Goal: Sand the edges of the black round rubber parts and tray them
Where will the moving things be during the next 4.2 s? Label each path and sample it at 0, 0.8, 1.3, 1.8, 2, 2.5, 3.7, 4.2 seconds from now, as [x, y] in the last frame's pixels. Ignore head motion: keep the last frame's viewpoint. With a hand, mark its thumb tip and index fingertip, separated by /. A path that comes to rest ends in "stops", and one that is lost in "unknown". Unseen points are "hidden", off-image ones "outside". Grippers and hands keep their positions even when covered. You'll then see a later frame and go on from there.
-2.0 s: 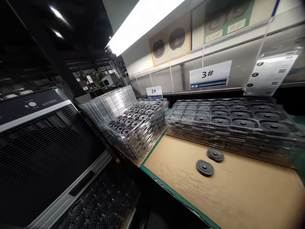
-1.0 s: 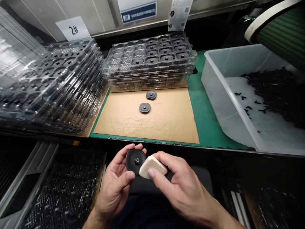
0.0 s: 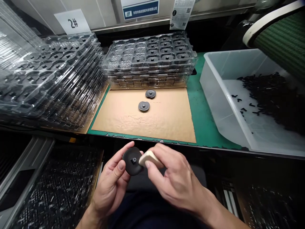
beige sanding pad: [150, 158] [147, 157] [147, 157] [148, 157] [148, 156] [137, 168] [135, 177] [147, 152]
black round rubber part: [133, 161] [133, 165] [136, 168] [134, 159] [138, 166] [135, 177] [136, 183] [131, 154]
left hand: [125, 158]/[130, 143] [125, 152]/[135, 148] [129, 155]/[141, 152] [126, 153]/[133, 144] [131, 156]/[141, 150] [135, 157]/[144, 169] [134, 160]/[144, 175] [125, 157]/[125, 142]
right hand: [150, 159]/[154, 169] [149, 162]/[153, 172] [151, 160]/[148, 169] [148, 158]/[153, 170] [149, 159]/[147, 167] [143, 168]/[136, 168] [140, 175]/[133, 176] [146, 155]/[151, 167]

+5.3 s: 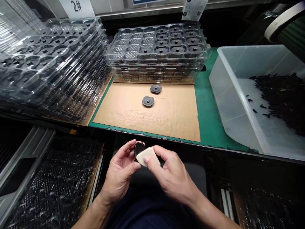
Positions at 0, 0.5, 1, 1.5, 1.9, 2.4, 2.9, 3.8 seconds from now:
beige sanding pad: [148, 156] [151, 149] [147, 154] [158, 174] [154, 185] [164, 173] [173, 158] [171, 151]
black round rubber part: [140, 150] [138, 156] [146, 172] [143, 155] [137, 158] [150, 157] [154, 149] [146, 151]
left hand: [141, 161]/[134, 140] [133, 159]/[134, 142] [136, 167]/[145, 153] [144, 153]/[142, 137] [151, 156]/[144, 149] [151, 145]/[151, 142] [150, 144]/[151, 136] [146, 160]/[140, 139]
right hand: [146, 156]/[151, 168] [153, 149]/[154, 159] [154, 156]/[146, 155] [152, 157]/[150, 171] [149, 163]/[144, 180] [159, 153]/[161, 172] [162, 141]/[162, 155] [167, 153]/[165, 135]

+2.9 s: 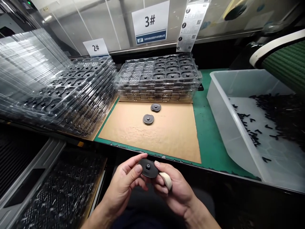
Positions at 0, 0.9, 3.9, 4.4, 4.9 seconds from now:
beige sanding pad: [166, 180] [160, 172] hidden [177, 153] [164, 196]
black round rubber part: [148, 168] [140, 170] hidden hidden hidden
black round rubber part: [148, 119] [148, 119] [148, 119] [154, 126] [152, 175]
left hand: [144, 164]/[148, 154] [139, 179]/[137, 157] [137, 102]/[137, 99] [156, 134]/[161, 121] [148, 183]/[148, 158]
right hand: [155, 161]/[156, 175] [157, 174]/[155, 156] unknown

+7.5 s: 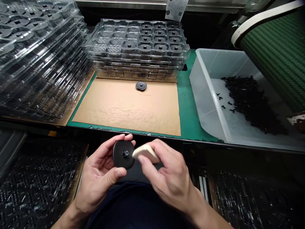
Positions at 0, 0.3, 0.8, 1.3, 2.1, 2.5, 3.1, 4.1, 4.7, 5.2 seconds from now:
beige sanding pad: [145, 153] [148, 156] [143, 158] [141, 158] [143, 154] [143, 158] [142, 152] [140, 153] [142, 152] [139, 156]
black round rubber part: [124, 154] [127, 155] [127, 155] [125, 153] [126, 156] [128, 158] [127, 154] [129, 150] [129, 150] [132, 149]
left hand: [126, 165]/[122, 137] [125, 164]/[126, 136] [122, 156]/[125, 136] [118, 146]/[126, 136] [120, 144]/[130, 139] [123, 146]/[134, 143] [121, 144]/[131, 138] [124, 147]/[129, 135] [124, 149]/[126, 136] [130, 157]/[128, 136]
right hand: [145, 154]/[142, 160] [144, 156]/[141, 159] [141, 156]/[140, 163] [140, 155]/[145, 164] [143, 154]/[149, 165] [143, 155]/[145, 165] [140, 153]/[142, 162] [138, 152]/[139, 160] [139, 151]/[139, 159] [136, 153]/[141, 163]

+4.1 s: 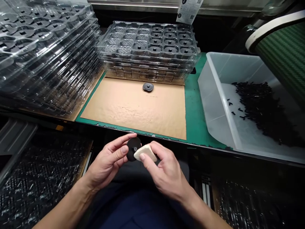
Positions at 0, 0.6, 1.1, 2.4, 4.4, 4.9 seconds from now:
beige sanding pad: [145, 153] [147, 152] [144, 156] [150, 167] hidden hidden
black round rubber part: [134, 149] [134, 149] [137, 148] [141, 149] [138, 39] [138, 39]
left hand: [130, 145]/[135, 134] [130, 148]/[132, 135] [135, 156]/[134, 135] [142, 148]/[142, 133] [147, 24]/[144, 24] [155, 86]/[155, 85]
right hand: [143, 152]/[143, 160] [144, 151]/[143, 158] [141, 152]/[145, 163] [148, 148]/[151, 164] unknown

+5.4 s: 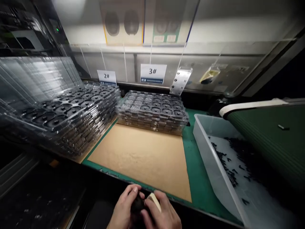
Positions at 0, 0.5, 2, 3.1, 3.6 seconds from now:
beige sanding pad: [154, 202] outside [150, 224] outside [153, 223]
black round rubber part: [137, 204] [133, 211] [131, 219] [133, 220] [136, 227]
left hand: [136, 184]/[140, 188] [131, 224]/[132, 189] outside/[133, 194] [132, 200]/[141, 197] [135, 205]/[145, 205]
right hand: [146, 206]/[143, 199] [139, 211]/outside [148, 221]/outside [150, 228]/outside [152, 224]/outside

